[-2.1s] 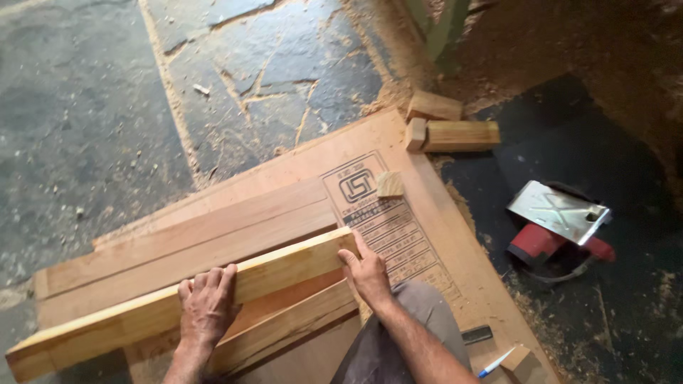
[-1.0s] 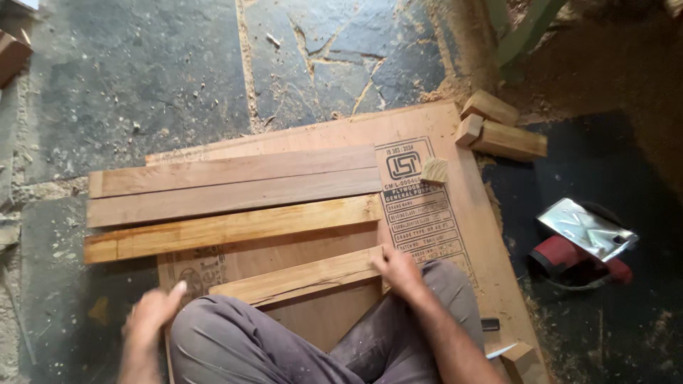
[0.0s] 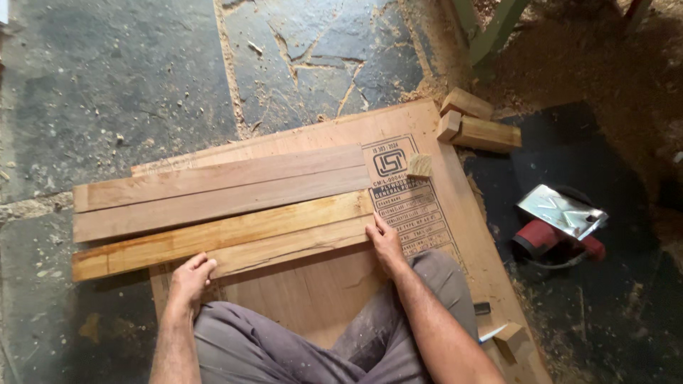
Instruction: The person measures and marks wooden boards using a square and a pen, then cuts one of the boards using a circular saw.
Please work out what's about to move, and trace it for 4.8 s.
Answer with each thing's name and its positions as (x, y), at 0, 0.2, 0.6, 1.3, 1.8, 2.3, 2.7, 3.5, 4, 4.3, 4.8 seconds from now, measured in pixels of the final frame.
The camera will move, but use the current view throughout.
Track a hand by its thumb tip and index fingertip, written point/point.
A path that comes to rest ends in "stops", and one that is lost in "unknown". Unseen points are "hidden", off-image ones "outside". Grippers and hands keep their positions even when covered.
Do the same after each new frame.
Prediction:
long yellow wooden board: (224, 235) (224, 235) (224, 235) (224, 236) (222, 225) (226, 231) (254, 248) (262, 247) (256, 250) (256, 249) (271, 256)
short pale wooden board: (290, 246) (291, 246) (293, 245) (292, 251) (292, 251) (294, 251) (321, 263) (328, 250) (322, 252) (322, 251) (349, 262)
small wooden offcut block: (419, 165) (419, 165) (419, 165) (416, 166) (465, 159) stops
left hand: (214, 264)/(211, 255) (215, 266)/(210, 256) (214, 264)/(208, 254) (126, 248)/(82, 258) (102, 233)/(70, 242) (114, 246)/(80, 261) (143, 266)/(105, 275) (267, 269)/(258, 263) (263, 271)/(256, 269) (263, 270)/(246, 266) (274, 256)/(246, 246)
right hand: (368, 228)/(372, 213) (368, 227)/(374, 210) (368, 226)/(373, 210) (391, 200)/(395, 185) (366, 193)/(370, 187) (363, 206)/(365, 197) (391, 217)/(392, 209) (396, 223)/(393, 210) (392, 221)/(390, 208) (392, 221)/(389, 210) (424, 209)/(422, 208)

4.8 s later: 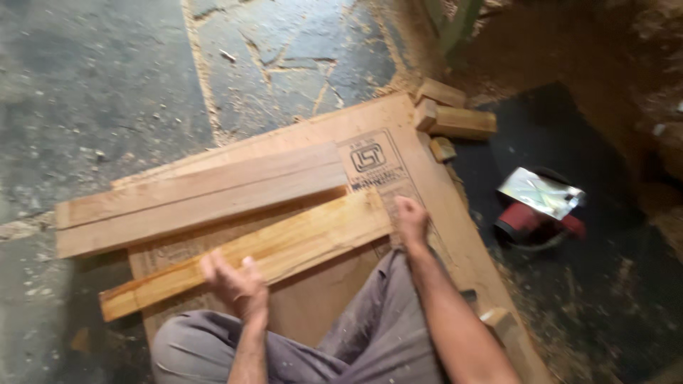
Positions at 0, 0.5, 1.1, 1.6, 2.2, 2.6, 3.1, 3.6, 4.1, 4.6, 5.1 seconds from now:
pair of pinkish-brown boards: (203, 198) (210, 203) (226, 185) (191, 201) stops
black metal try square: (467, 295) (467, 295) (467, 295) (470, 313) (494, 316) (496, 348) (351, 234) (354, 219) stops
white and blue pen: (484, 326) (484, 326) (484, 326) (464, 332) (496, 323) (509, 340) (487, 334) (471, 322) (447, 277) (385, 209) (380, 205)
left hand: (249, 260)/(219, 251) (234, 219)/(237, 183) (275, 204)/(276, 197) (333, 305)/(330, 313) (431, 318)/(429, 296) (468, 345)/(462, 305) (330, 215)/(318, 204) (336, 205)/(326, 195) stops
right hand: (399, 203)/(397, 202) (486, 319)/(490, 316) (478, 366)/(480, 350) (465, 336)/(470, 329) (491, 331)/(491, 329) (496, 371)/(481, 366) (498, 316)/(480, 339) (486, 308)/(464, 314) (441, 266)/(434, 261) (380, 203)/(379, 198) (373, 199)/(373, 192)

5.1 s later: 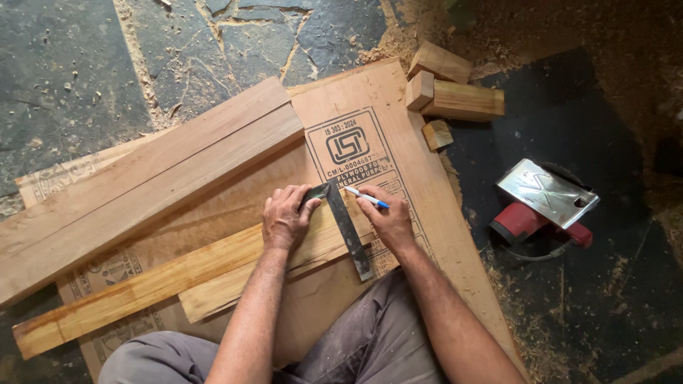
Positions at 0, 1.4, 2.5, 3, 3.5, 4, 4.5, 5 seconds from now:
black metal try square: (343, 219) (341, 217) (206, 267) (180, 275) (152, 282) (142, 283) (141, 283) (145, 274)
white and blue pen: (367, 198) (357, 199) (351, 307) (324, 327) (290, 311) (182, 279) (156, 252) (177, 305)
left hand: (320, 200)/(309, 187) (317, 200)/(307, 187) (176, 252)/(170, 239) (148, 262)/(143, 247) (125, 270)/(114, 256) (114, 270)/(103, 257) (115, 271)/(103, 257) (118, 264)/(106, 250)
right hand: (360, 199)/(360, 189) (350, 202)/(351, 197) (340, 316)/(339, 299) (312, 336)/(311, 318) (272, 318)/(274, 310) (161, 294)/(170, 285) (132, 268)/(142, 265) (162, 315)/(162, 304)

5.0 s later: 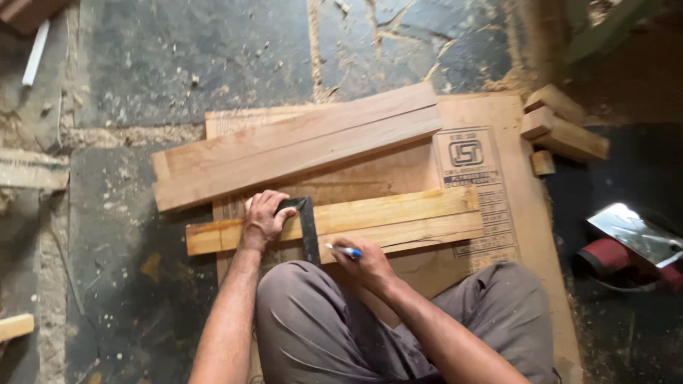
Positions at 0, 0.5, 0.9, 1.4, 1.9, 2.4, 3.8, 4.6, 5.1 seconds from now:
long yellow wooden board: (334, 218) (334, 218) (334, 218) (331, 217) (340, 226) (361, 229) (370, 207) (370, 207) (376, 201)
black metal try square: (308, 225) (267, 258) (244, 293) (244, 293) (244, 293) (244, 293) (249, 295) (181, 267) (317, 218)
white and blue pen: (345, 251) (530, 300) (503, 208) (490, 193) (516, 227) hidden (549, 274) (536, 260) (413, 169)
left hand: (294, 211)/(286, 199) (252, 264)/(238, 264) (231, 284)/(212, 291) (188, 228)/(195, 250) (190, 244)/(189, 245) (280, 241)/(276, 246) (248, 296)/(238, 291) (159, 286)/(135, 297) (285, 203)/(271, 187)
right hand: (339, 254)/(338, 246) (510, 295)/(503, 284) (491, 203)/(494, 196) (478, 186)/(476, 183) (502, 214)/(500, 213) (501, 215)/(480, 212) (519, 283)/(542, 254) (510, 257)/(520, 241) (421, 196)/(407, 175)

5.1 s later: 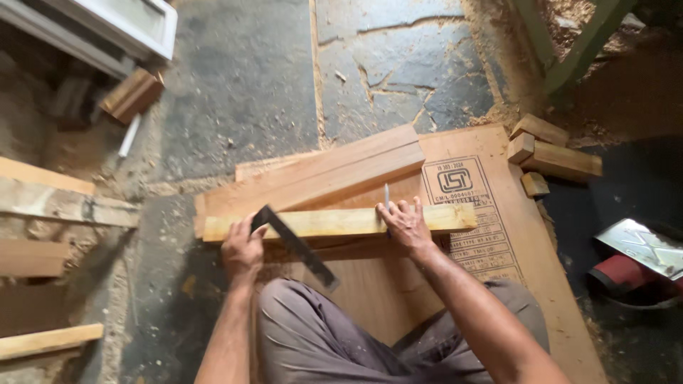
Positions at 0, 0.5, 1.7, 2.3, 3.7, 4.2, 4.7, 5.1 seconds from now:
long yellow wooden board: (341, 223) (372, 223) (360, 219) stops
black metal try square: (288, 237) (343, 234) (347, 238) (346, 238) (454, 228) (435, 152) (448, 208) (458, 206)
white and blue pen: (386, 198) (436, 208) (376, 225) (366, 201) (523, 253) (532, 259) (529, 256) (526, 256)
left hand: (264, 226)/(254, 213) (329, 213)/(324, 197) (334, 212)/(331, 203) (334, 212)/(330, 203) (442, 202)/(436, 193) (419, 172)/(414, 170) (444, 255)/(444, 235) (447, 250)/(448, 230)
right hand: (396, 222)/(381, 204) (441, 233)/(426, 205) (366, 226)/(367, 227) (355, 203)/(359, 202) (515, 243)/(513, 237) (532, 251)/(524, 244) (529, 250)/(521, 243) (527, 250)/(516, 243)

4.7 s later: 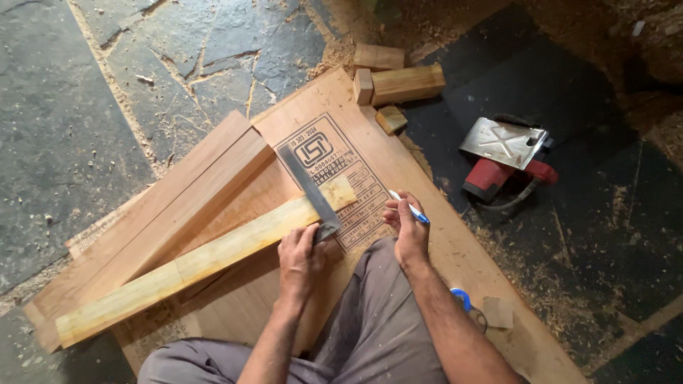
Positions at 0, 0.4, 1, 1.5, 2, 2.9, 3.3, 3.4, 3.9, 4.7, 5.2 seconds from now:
long yellow wooden board: (211, 258) (211, 258) (211, 258) (211, 258) (211, 258) (211, 258) (211, 258) (211, 258) (211, 258) (192, 267) (189, 266)
black metal try square: (312, 194) (321, 187) (324, 184) (323, 185) (321, 182) (320, 181) (339, 196) (353, 226) (335, 276) stops
white and blue pen: (410, 207) (407, 208) (405, 208) (369, 197) (352, 181) (346, 191) (406, 218) (433, 218) (387, 188) (383, 184) (364, 169)
left hand: (324, 246)/(316, 226) (327, 239)/(319, 218) (320, 236)/(321, 214) (319, 234)/(320, 213) (319, 232)/(318, 213) (320, 230)/(318, 213) (324, 245)/(323, 224) (322, 264)/(326, 245) (276, 281)/(273, 280) (82, 319)/(88, 311) (98, 318)/(118, 340)
right hand: (405, 203)/(400, 194) (404, 203)/(396, 196) (401, 203)/(393, 199) (361, 197)/(360, 191) (341, 183)/(341, 176) (336, 194)/(339, 188) (398, 220)/(396, 221) (424, 217)/(420, 215) (372, 183)/(376, 176) (365, 181)/(362, 179) (345, 171)/(352, 179)

